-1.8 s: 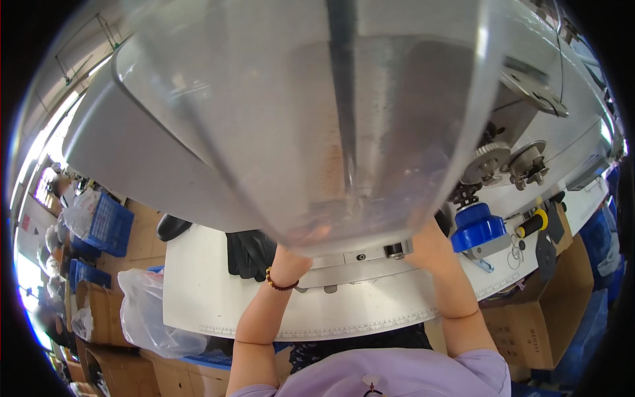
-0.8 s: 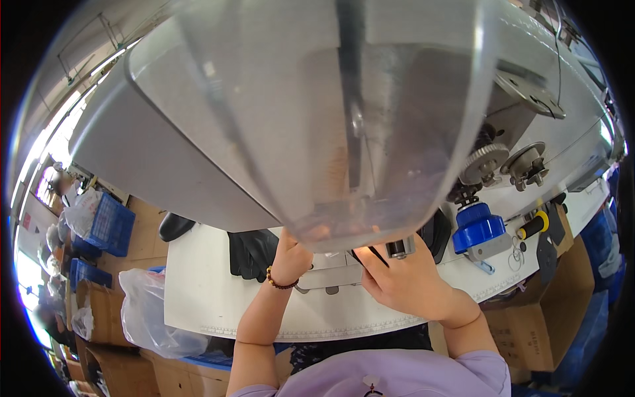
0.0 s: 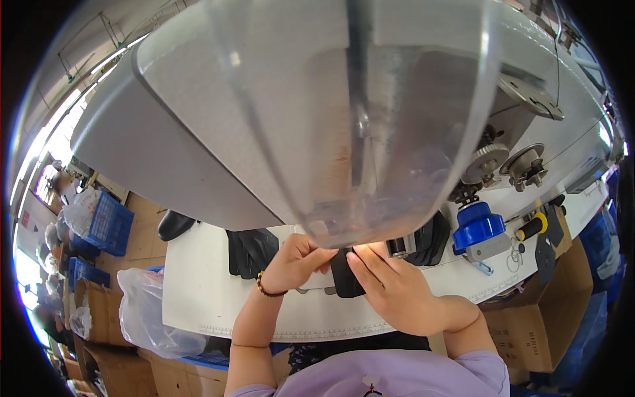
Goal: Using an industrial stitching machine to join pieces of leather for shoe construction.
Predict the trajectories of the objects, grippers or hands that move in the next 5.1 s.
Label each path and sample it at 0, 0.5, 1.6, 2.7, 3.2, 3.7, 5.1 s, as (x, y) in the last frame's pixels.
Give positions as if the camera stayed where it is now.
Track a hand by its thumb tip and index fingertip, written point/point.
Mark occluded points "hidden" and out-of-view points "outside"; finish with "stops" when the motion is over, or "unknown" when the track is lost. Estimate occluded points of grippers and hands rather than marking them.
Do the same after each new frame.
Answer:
black leather shoe piece: (348, 268) (346, 265) (341, 260) (342, 247) (345, 253) (411, 241) (428, 228)
black leather shoe piece: (260, 248) (260, 248) (260, 248) (260, 248) (260, 248) (260, 248) (363, 280)
left hand: (329, 242)/(330, 259) (329, 242)/(334, 259) (324, 235)/(328, 252) (323, 229)/(329, 239) (335, 255)/(329, 272) (244, 280)/(242, 297) (361, 281)/(372, 285)
right hand: (373, 285)/(362, 259) (371, 277)/(365, 259) (366, 272)/(365, 263) (376, 265)/(354, 238) (374, 275)/(369, 258) (401, 230)/(416, 208) (404, 297)/(407, 280)

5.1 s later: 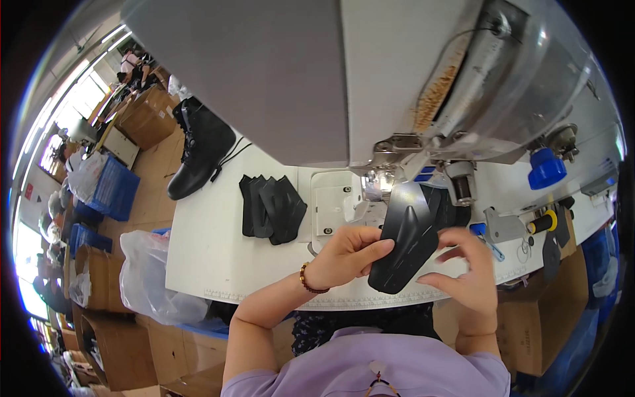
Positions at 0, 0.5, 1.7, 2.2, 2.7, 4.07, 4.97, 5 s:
black leather shoe piece: (407, 236) (392, 224) (394, 210) (404, 208) (397, 208) hidden hidden hidden
left hand: (392, 244)/(401, 250) (391, 223)/(392, 241) (368, 195)/(370, 214) (369, 211)/(373, 223) (365, 214)/(369, 227) (368, 191)/(373, 205) (364, 191)/(360, 197) (363, 190)/(358, 196)
right hand: (433, 264)/(438, 246) (426, 233)/(413, 212) (410, 213)/(396, 196) (406, 206)/(399, 191) (401, 217)/(397, 201) (400, 208)/(403, 194) stops

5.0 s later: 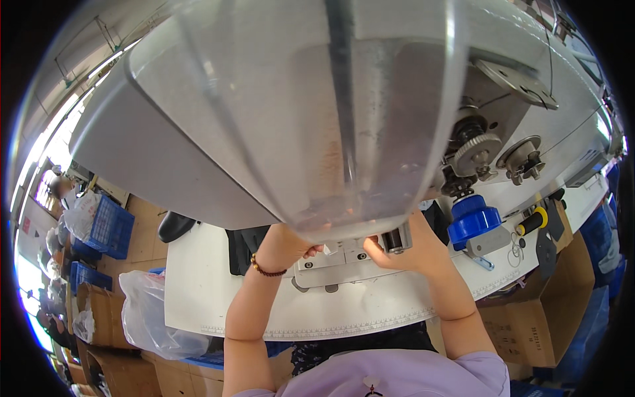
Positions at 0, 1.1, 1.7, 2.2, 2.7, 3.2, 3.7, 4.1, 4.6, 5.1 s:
black leather shoe piece: hidden hidden (360, 251) (345, 253) (343, 264) (342, 255) (341, 249) (346, 252) (351, 255) (355, 257)
left hand: (330, 228)/(325, 234) (322, 222)/(327, 240) (313, 215)/(324, 222) (332, 238)/(339, 259) (324, 238)/(329, 255) (328, 249)/(335, 263) (325, 232)/(328, 252) (322, 222)/(325, 241) (317, 220)/(321, 236) (317, 219)/(321, 229)
right hand: (370, 242)/(371, 229) (381, 235)/(372, 221) (376, 256)/(361, 240) (369, 266)/(357, 248) (376, 286)/(365, 261) (370, 277)/(361, 259) (370, 265)/(370, 259) (370, 259)/(358, 240) (366, 251)/(364, 240) (365, 260)/(362, 243)

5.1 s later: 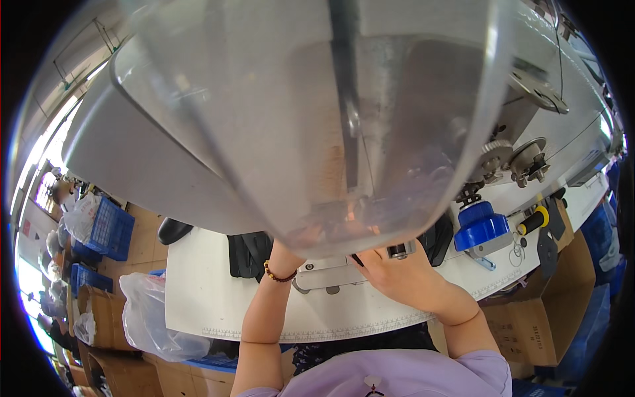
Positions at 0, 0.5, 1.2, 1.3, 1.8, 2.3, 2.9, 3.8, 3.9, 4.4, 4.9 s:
black leather shoe piece: (356, 259) (349, 260) (346, 256) hidden hidden hidden hidden hidden (371, 249) (359, 255) (354, 269)
left hand: (318, 220)/(322, 231) (338, 246)/(347, 261) (338, 245)/(348, 260) (335, 248)/(344, 249) (329, 234)/(336, 253) (324, 229)/(331, 239) (322, 229)/(326, 216) (316, 217)/(319, 223) (314, 215)/(317, 218) (338, 242)/(346, 255) (331, 239)/(339, 254)
right hand: (366, 263)/(362, 245) (367, 266)/(362, 251) (374, 248)/(368, 225) (374, 247)/(368, 224) (374, 246)/(369, 221) (373, 243)/(366, 227) (379, 252)/(368, 240) (381, 250)/(377, 227) (380, 254)/(373, 234) (377, 265)/(376, 259) (380, 272)/(368, 257)

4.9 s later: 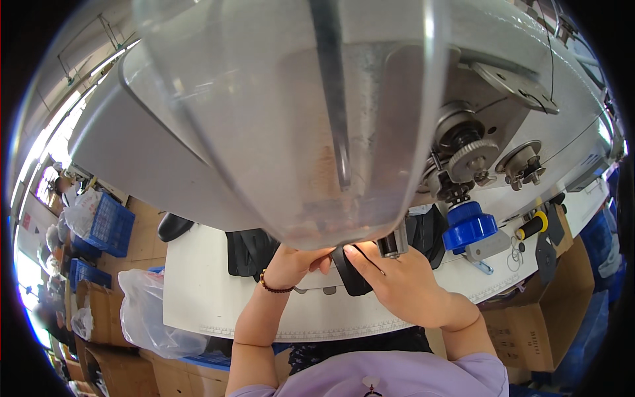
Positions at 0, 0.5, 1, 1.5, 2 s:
black leather shoe piece: (352, 269) (341, 263) (341, 260) (336, 261) (343, 260)
left hand: (330, 239)/(337, 255) (327, 237)/(332, 237) (328, 238)/(335, 252) (326, 245)/(333, 237) (329, 240)/(337, 245)
right hand: (378, 273)/(367, 257) (371, 271)/(354, 248) (367, 270)/(367, 269) (360, 271)/(348, 246) (368, 266)/(367, 264)

